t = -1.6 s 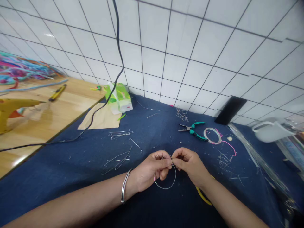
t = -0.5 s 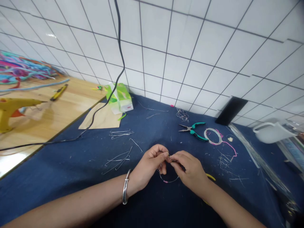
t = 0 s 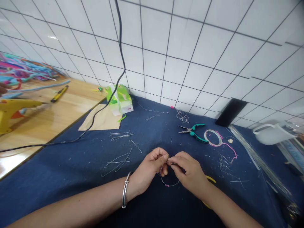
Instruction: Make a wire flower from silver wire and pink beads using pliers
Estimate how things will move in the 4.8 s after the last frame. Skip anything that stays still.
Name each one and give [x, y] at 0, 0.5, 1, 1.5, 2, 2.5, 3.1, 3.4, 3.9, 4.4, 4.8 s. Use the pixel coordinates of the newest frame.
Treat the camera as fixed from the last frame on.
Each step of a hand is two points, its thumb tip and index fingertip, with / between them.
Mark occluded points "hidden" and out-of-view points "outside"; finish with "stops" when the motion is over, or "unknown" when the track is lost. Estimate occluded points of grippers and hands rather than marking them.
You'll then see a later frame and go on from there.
left hand: [169, 155]/[168, 160] [170, 159]/[167, 160] [170, 159]/[168, 160] [171, 161]/[169, 159] [170, 161]/[169, 159] [171, 163]/[168, 160] [169, 163]/[168, 159] [170, 164]/[168, 161] [169, 161]/[168, 157] stops
right hand: [176, 165]/[168, 162] [175, 165]/[170, 162] [176, 166]/[171, 163] [176, 170]/[171, 167] [177, 166]/[173, 168] [175, 171]/[171, 168] [174, 176]/[169, 173] [173, 175]/[169, 173] [175, 166]/[171, 167] [177, 165]/[173, 164] [176, 165]/[172, 165]

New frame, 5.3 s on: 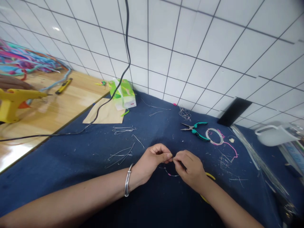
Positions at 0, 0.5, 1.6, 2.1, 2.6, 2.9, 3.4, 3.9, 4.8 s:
silver wire hoop with pink beads: [173, 167] [174, 167] [174, 164] [173, 165] [172, 174] [170, 176] [170, 183] [167, 190] [166, 191]
yellow-handled pliers: [204, 185] [204, 185] [204, 185] [204, 185] [201, 184] [196, 185] [194, 186] [193, 192] [192, 191]
left hand: [172, 155]/[170, 156] [172, 153]/[173, 152] [172, 156]/[174, 158] [171, 154]/[173, 155] [173, 160]/[175, 160] [173, 159]/[176, 160] [175, 166]/[179, 168] [177, 170]/[179, 172] [178, 178]/[179, 181]
right hand: [178, 161]/[174, 163] [180, 163]/[175, 164] [177, 161]/[175, 162] [189, 170]/[188, 157] [203, 189]/[200, 179] [194, 187]/[194, 184] [192, 191]/[189, 183] [190, 198]/[187, 186] [189, 197]/[187, 188]

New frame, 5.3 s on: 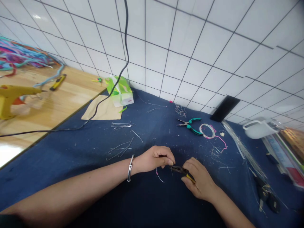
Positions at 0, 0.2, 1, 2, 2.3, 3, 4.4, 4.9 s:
silver wire hoop with pink beads: [164, 172] [165, 171] [168, 161] [169, 162] [170, 161] [172, 161] [168, 166] [171, 170]
yellow-handled pliers: [186, 173] [186, 171] [188, 168] [188, 169] [188, 169] [189, 168] [189, 161] [194, 157]
left hand: [173, 162]/[175, 165] [173, 160]/[175, 163] [172, 154]/[174, 158] [172, 155]/[174, 158] [172, 155]/[175, 156] [172, 157]/[177, 156] [172, 151]/[173, 153] [172, 152]/[175, 154]
right hand: [184, 179]/[183, 173] [185, 177]/[183, 169] [187, 171]/[186, 165] [188, 172]/[184, 167] [189, 171]/[186, 166] [188, 171]/[187, 163] [189, 164]/[190, 155] [176, 158]/[179, 165]

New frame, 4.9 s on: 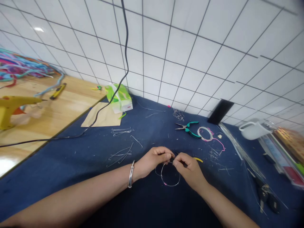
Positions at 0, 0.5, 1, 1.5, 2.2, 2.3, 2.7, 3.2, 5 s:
silver wire hoop with pink beads: [171, 174] [170, 164] [168, 172] [167, 174] [167, 170] [167, 170] [166, 173] [168, 184] [182, 169]
left hand: [172, 156]/[174, 157] [171, 155]/[172, 156] [173, 164]/[172, 166] [173, 164]/[171, 167] [171, 157]/[170, 160] [171, 158]/[170, 161] [172, 163]/[170, 165] [172, 166]/[168, 170] [183, 159]/[183, 161]
right hand: [176, 161]/[179, 168] [180, 158]/[178, 162] [179, 160]/[177, 164] [178, 160]/[178, 164] [179, 159]/[178, 165] [179, 159]/[177, 165] [177, 160]/[177, 166] [154, 145]/[154, 147] [191, 160]/[188, 163]

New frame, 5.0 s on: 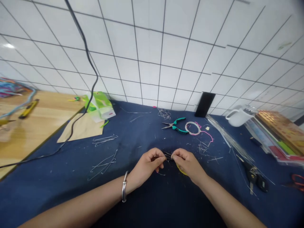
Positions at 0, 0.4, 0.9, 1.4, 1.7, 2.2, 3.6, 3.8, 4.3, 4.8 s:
silver wire hoop with pink beads: [165, 167] [162, 166] [162, 171] [161, 179] [160, 176] [161, 178] [158, 172] [158, 172] [156, 169] [156, 171]
short silver wire piece: [169, 155] [166, 159] [168, 163] [167, 165] [167, 165] [169, 168] [171, 153] [171, 153] [169, 151] [170, 151]
left hand: [165, 157]/[166, 158] [165, 159]/[165, 160] [166, 160]/[164, 162] [168, 165]/[165, 166] [166, 161]/[162, 163] [168, 165]/[164, 165] [162, 158]/[158, 158] stops
right hand: [175, 156]/[173, 159] [171, 159]/[169, 163] [172, 163]/[170, 166] [171, 167]/[168, 165] [171, 167]/[169, 166] [174, 166]/[173, 171] [178, 167]/[176, 155] [180, 165]/[178, 155] [177, 170]/[179, 160] [176, 172]/[179, 160]

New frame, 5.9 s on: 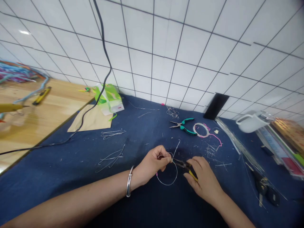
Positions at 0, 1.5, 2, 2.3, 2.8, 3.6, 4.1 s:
yellow-handled pliers: [189, 168] [188, 172] [188, 172] [187, 173] [192, 170] [194, 161] [194, 166]
short silver wire piece: [176, 150] [178, 154] [179, 154] [179, 154] [184, 161] [180, 160] [180, 160]
right hand: [187, 174]/[187, 163] [189, 176]/[188, 167] [188, 176]/[186, 167] [188, 176]/[185, 168] [192, 175]/[188, 166] [194, 164]/[195, 154] [195, 169]/[192, 161]

